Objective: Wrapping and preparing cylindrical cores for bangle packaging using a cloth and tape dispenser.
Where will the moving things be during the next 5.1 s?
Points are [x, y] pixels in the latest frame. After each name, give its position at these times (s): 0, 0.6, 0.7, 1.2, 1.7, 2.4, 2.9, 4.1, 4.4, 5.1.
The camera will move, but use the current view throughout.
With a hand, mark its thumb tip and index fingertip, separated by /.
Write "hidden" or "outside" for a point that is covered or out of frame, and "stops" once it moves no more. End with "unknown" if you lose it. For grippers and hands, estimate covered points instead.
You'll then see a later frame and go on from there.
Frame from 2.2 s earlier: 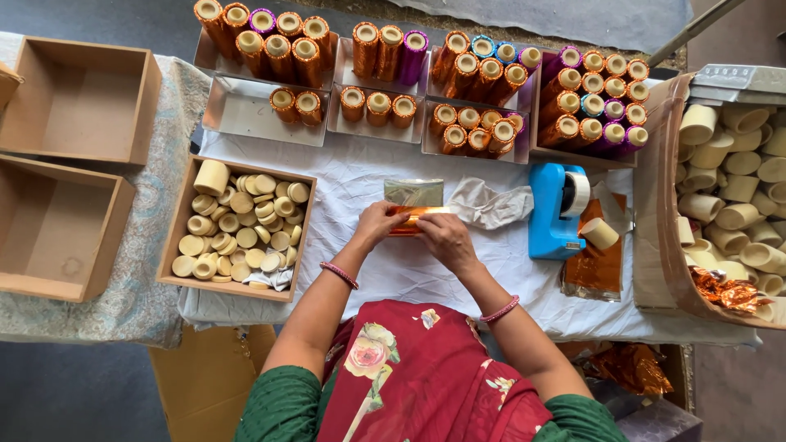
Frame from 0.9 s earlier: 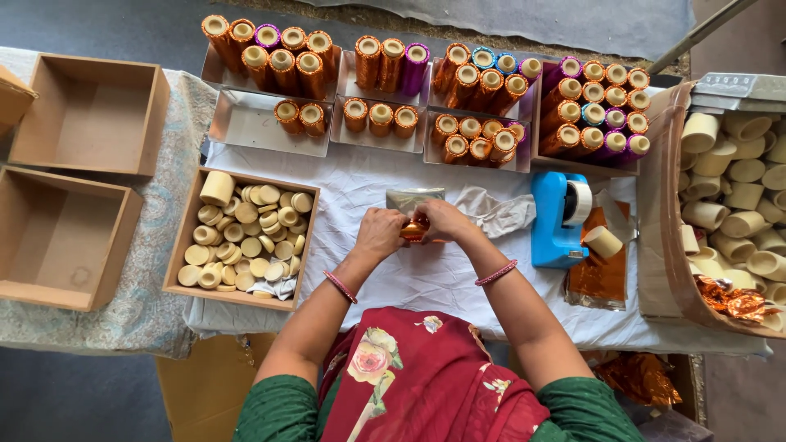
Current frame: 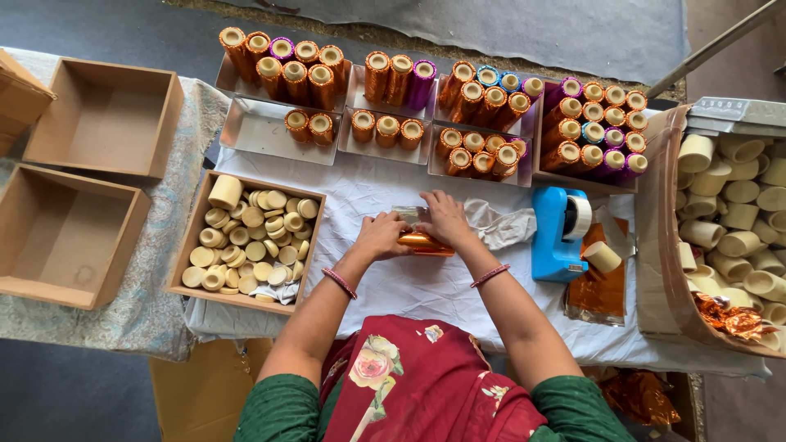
orange foil-wrapped cylindrical core: [424, 243] [424, 246] [424, 247] [416, 248] [413, 238] [409, 236] [410, 232] [413, 228] [413, 226] [413, 221]
left hand: [409, 253]/[408, 232] [407, 253]/[406, 232] [408, 254]/[405, 233] [403, 243]/[393, 215] [398, 236]/[404, 224] [400, 232]/[405, 223] [399, 227]/[399, 224] [406, 232]/[404, 222] [403, 226]/[404, 217] [410, 224]/[410, 213]
right hand: [419, 224]/[421, 194] [423, 236]/[426, 223] [423, 241]/[425, 220] [420, 249]/[420, 220] [425, 239]/[418, 215] [423, 244]/[416, 229] [421, 240]/[412, 224] [419, 233]/[411, 219] [425, 226]/[412, 216] [424, 224]/[417, 212]

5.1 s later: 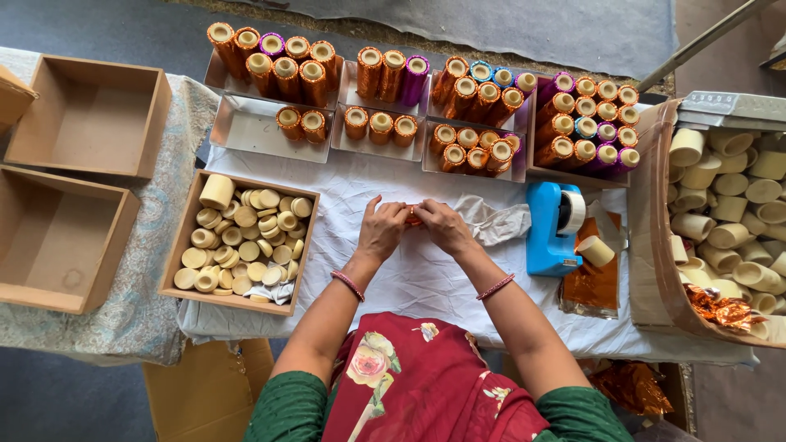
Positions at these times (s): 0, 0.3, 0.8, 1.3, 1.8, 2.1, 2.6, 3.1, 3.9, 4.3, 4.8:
right hand: [422, 220]/[415, 208] [441, 229]/[438, 225] [574, 252]/[577, 257] [580, 250]/[578, 250] [573, 258]/[571, 261] [567, 261]/[570, 264] [569, 271]/[583, 264] [566, 267]/[576, 267] [487, 267]/[497, 250] [429, 231]/[436, 205] [420, 236]/[425, 212]

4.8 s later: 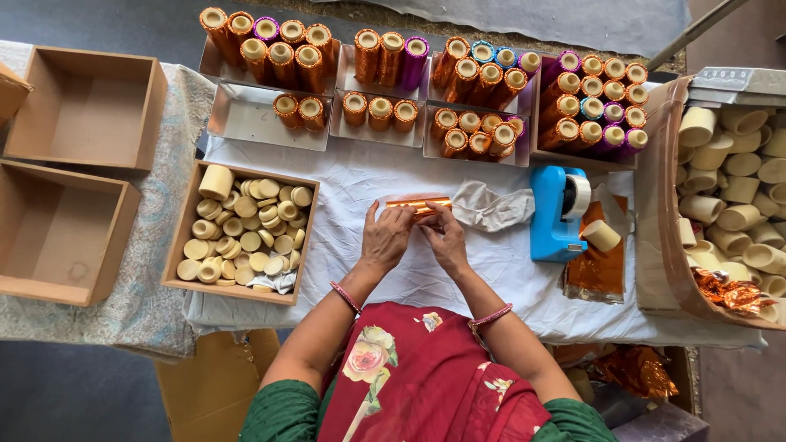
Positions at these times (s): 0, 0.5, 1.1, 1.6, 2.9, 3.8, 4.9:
left hand: [410, 223]/[413, 209] [408, 220]/[407, 215] [405, 221]/[407, 216] [405, 218]/[407, 214] [398, 224]/[414, 203] [404, 218]/[410, 187] [402, 218]/[406, 183]
right hand: [421, 227]/[426, 202] [417, 223]/[432, 204] [417, 215]/[419, 218] [429, 243]/[433, 242] [419, 210]/[435, 179] [421, 211]/[431, 169] [417, 226]/[426, 188]

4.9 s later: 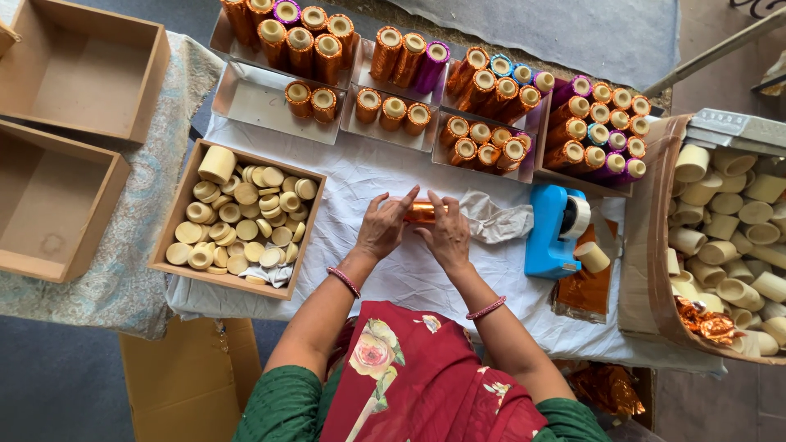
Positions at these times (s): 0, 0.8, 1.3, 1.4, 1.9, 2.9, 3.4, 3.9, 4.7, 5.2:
orange foil-wrapped cylindrical core: [418, 211] [418, 212] [423, 213] [422, 214] [420, 221] [428, 219] [431, 221] [431, 223] [432, 220] [435, 217]
left hand: [405, 220]/[416, 185] [400, 223]/[411, 189] [410, 227]/[416, 181] [419, 229]/[411, 180] [424, 236]/[406, 187] [424, 240]/[422, 211] [427, 234]/[443, 206] [430, 233]/[442, 199] [431, 233]/[448, 207] [428, 230]/[445, 197]
right hand: [418, 228]/[432, 192] [415, 230]/[419, 203] [430, 225]/[457, 192] [427, 226]/[444, 194] [429, 226]/[441, 214] [428, 233]/[429, 225] [433, 239]/[436, 231] [427, 236]/[430, 229] stops

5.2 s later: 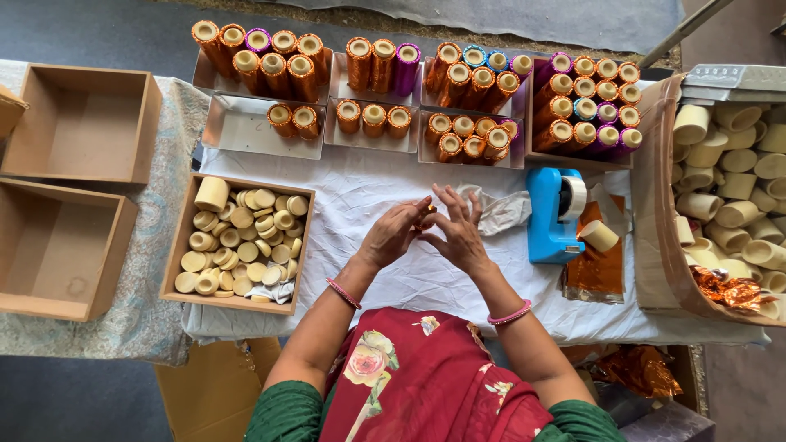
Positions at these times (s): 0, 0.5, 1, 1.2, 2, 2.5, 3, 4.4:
orange foil-wrapped cylindrical core: [424, 217] [419, 219] [417, 220] [413, 222] [410, 226] [408, 224] [408, 226] [415, 228]
left hand: [419, 231]/[428, 197] [419, 235]/[411, 193] [425, 242]/[415, 193] [421, 239]/[402, 188] [416, 242]/[397, 189] [416, 240]/[393, 191] [413, 241]/[396, 186] [414, 242]/[416, 189]

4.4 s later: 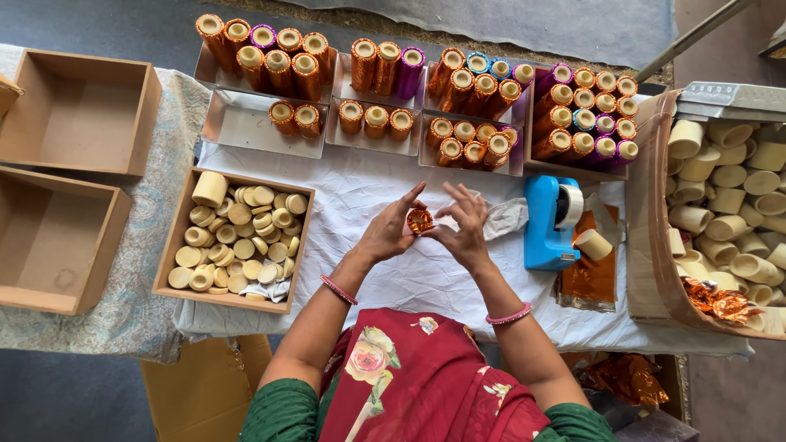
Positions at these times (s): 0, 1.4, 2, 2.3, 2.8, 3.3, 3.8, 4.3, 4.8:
left hand: [417, 236]/[422, 183] [420, 232]/[424, 201] [420, 233]/[430, 195] [420, 235]/[427, 194] [421, 230]/[429, 196] [418, 230]/[433, 198] [414, 230]/[431, 191] [420, 233]/[435, 197] [420, 233]/[434, 200]
right hand: [423, 233]/[436, 220] [429, 235]/[431, 227] [424, 236]/[428, 224] [418, 236]/[419, 227] [418, 234]/[418, 221] [419, 236]/[420, 225] [421, 239]/[428, 229] [422, 235]/[428, 225] [422, 213]/[425, 207]

